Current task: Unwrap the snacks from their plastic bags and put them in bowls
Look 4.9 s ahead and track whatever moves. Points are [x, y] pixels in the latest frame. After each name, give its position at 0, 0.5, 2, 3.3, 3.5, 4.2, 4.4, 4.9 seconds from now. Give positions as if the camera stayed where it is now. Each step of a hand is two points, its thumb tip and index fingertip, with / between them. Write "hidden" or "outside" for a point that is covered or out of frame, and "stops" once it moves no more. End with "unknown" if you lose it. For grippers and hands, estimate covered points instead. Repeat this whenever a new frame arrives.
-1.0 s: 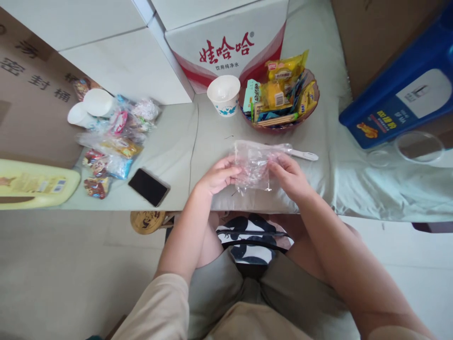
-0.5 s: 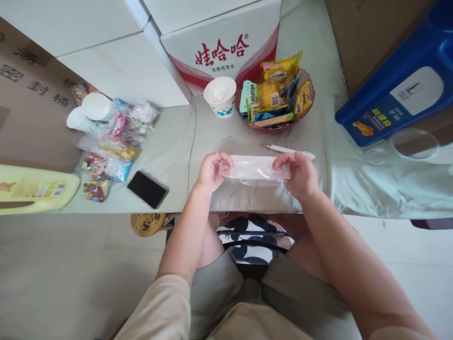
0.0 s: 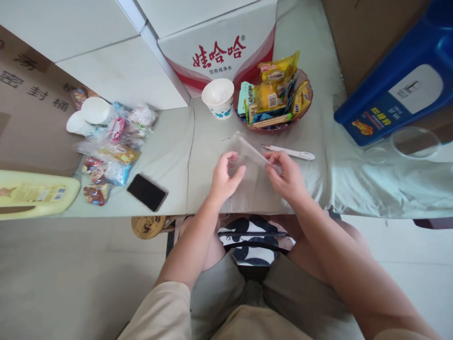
clear plastic bag: [251, 154] [245, 168] hidden hidden hidden hidden hidden hidden
clear plastic bag: hidden hidden hidden [149, 115] [148, 118] [212, 156] [222, 151] [232, 145]
small orange-pink snack packet: hidden hidden hidden hidden [148, 118] [212, 158] [220, 152] [232, 146]
white utility knife: [289, 152] [289, 152] [289, 152] hidden hidden [272, 155] [279, 151] [290, 154]
left hand: [241, 164]/[235, 155] [245, 163]/[240, 164] [224, 98]/[226, 90] [209, 187]/[219, 187] [202, 185]/[214, 186] [213, 157]/[213, 152] [224, 160]/[216, 144] [234, 152]/[221, 138]
right hand: [266, 166]/[271, 166] [254, 171]/[258, 161] [252, 154]/[249, 157] [153, 125]/[149, 107] [148, 129]/[151, 123] [266, 160]/[269, 149] [276, 155]/[276, 151] [284, 157]/[285, 157]

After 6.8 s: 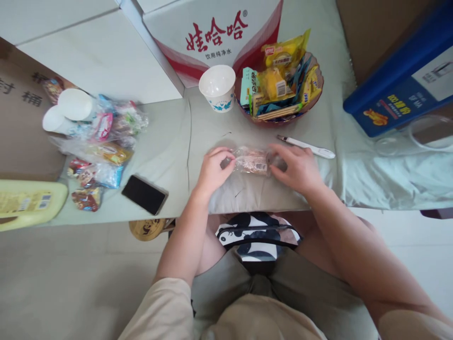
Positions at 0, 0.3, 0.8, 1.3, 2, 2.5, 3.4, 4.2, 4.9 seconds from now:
clear plastic bag: [249, 161] [252, 167] [249, 166] [247, 184] [254, 180] [257, 179] [259, 174] [251, 163] [263, 179]
small orange-pink snack packet: [253, 163] [254, 168] [255, 168] [251, 177] [247, 171] [253, 171] [246, 171] [259, 165] [260, 173]
left hand: [234, 162]/[235, 162] [230, 169]/[226, 175] [227, 170]/[215, 179] [235, 196]/[234, 203] [248, 172]/[250, 160] [255, 173]/[259, 167] [232, 150]/[238, 158] [204, 146]/[205, 144] [243, 155]/[240, 163]
right hand: [272, 164]/[268, 150] [282, 165]/[279, 169] [293, 158]/[289, 162] [273, 189]/[267, 184] [276, 179]/[267, 182] [283, 170]/[273, 161] [313, 156]/[309, 164] [289, 170]/[284, 168] [279, 157]/[283, 138]

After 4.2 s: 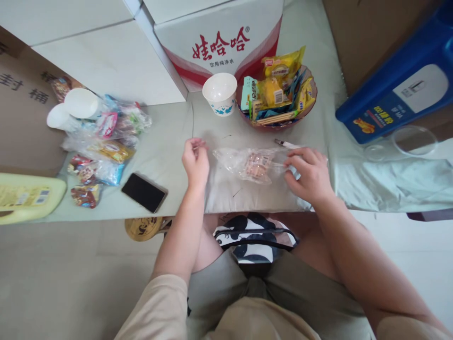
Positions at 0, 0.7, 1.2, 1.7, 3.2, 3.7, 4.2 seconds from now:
clear plastic bag: [249, 164] [261, 179] [257, 168] [255, 174] [263, 148] [271, 162] [257, 141]
small orange-pink snack packet: [257, 166] [258, 174] [260, 176] [259, 180] hidden hidden hidden
reddish bowl full of snacks: [277, 96] [277, 96] [277, 96] [277, 96] [277, 96] [303, 70] [285, 1]
left hand: [205, 146]/[206, 145] [242, 156]/[239, 164] [245, 168]/[243, 156] [248, 181]/[243, 184] [231, 148]/[225, 163] [243, 153]/[233, 167] [245, 153]/[235, 164]
right hand: [285, 172]/[281, 170] [276, 160]/[280, 141] [269, 177]/[264, 169] [261, 186]/[261, 175] unknown

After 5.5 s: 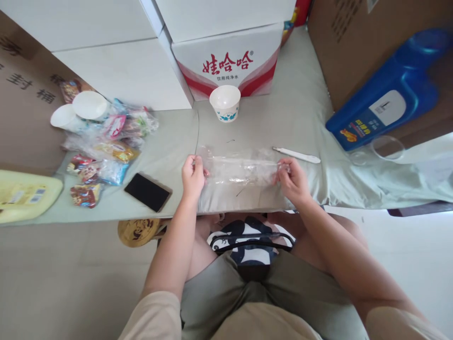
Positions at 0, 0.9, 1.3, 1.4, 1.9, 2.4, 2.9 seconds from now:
clear plastic bag: [239, 172] [258, 188] [268, 159] [272, 158] [267, 173] [265, 164] [266, 164]
left hand: [202, 155]/[202, 163] [237, 176]/[238, 164] [252, 151]/[254, 146] [265, 160]/[264, 156] [254, 159]/[246, 164] [262, 163]/[255, 150] [254, 157]/[248, 161]
right hand: [276, 167]/[274, 166] [269, 190]/[266, 162] [265, 169]/[268, 170] [271, 164]/[272, 163] [291, 160]/[284, 175] [280, 159]/[287, 138] [283, 158]/[275, 158]

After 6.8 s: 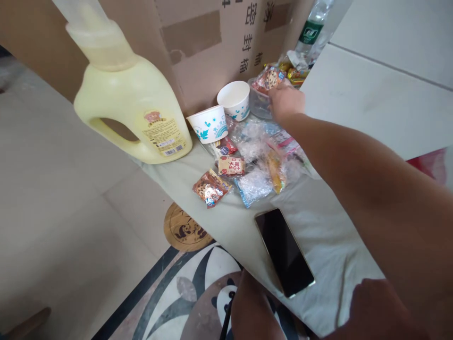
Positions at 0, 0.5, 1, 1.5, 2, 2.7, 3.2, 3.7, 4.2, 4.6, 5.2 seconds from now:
clear plastic bowl: [265, 97] [323, 167] outside outside stops
clear plastic bag: hidden hidden [363, 229] [358, 226] outside outside outside outside outside outside outside
red-brown snack packet: hidden hidden [390, 248] [384, 241] outside outside outside outside outside outside outside
right hand: [264, 102]/[265, 102] [398, 153]/[396, 175] unknown

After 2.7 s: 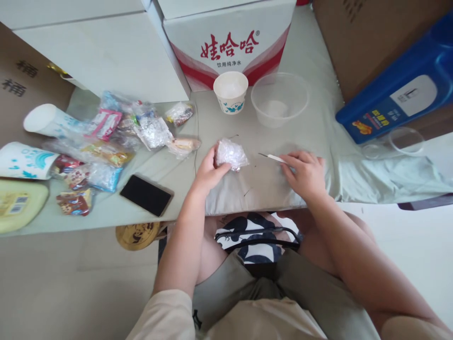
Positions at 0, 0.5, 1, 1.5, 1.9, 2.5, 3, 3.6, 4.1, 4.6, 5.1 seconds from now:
clear plastic bag: [231, 155] [238, 162] [236, 165] [235, 166] [245, 167] [239, 170] [241, 177] [242, 193] [250, 191] [264, 188] [238, 190]
red-brown snack packet: [230, 159] [243, 168] [242, 169] [232, 167] [243, 172] [259, 172] [254, 174] [255, 179] [257, 174] [268, 106] [270, 120]
left hand: [233, 163]/[222, 143] [226, 159]/[223, 161] [210, 158]/[207, 160] [217, 163]/[215, 158] [221, 172]/[220, 174] [217, 169]/[205, 157] [226, 180]/[224, 182] [237, 172]/[235, 172] [218, 157]/[218, 162] [233, 167]/[233, 172] [221, 151]/[221, 151]
right hand: [281, 163]/[277, 158] [259, 178]/[256, 161] [269, 171]/[261, 173] [258, 179]/[254, 165] [259, 170]/[265, 148] [280, 167]/[276, 157] [263, 198]/[261, 199] [261, 185]/[252, 166] [273, 175]/[266, 172] [282, 100]/[279, 104] [255, 189]/[248, 183]

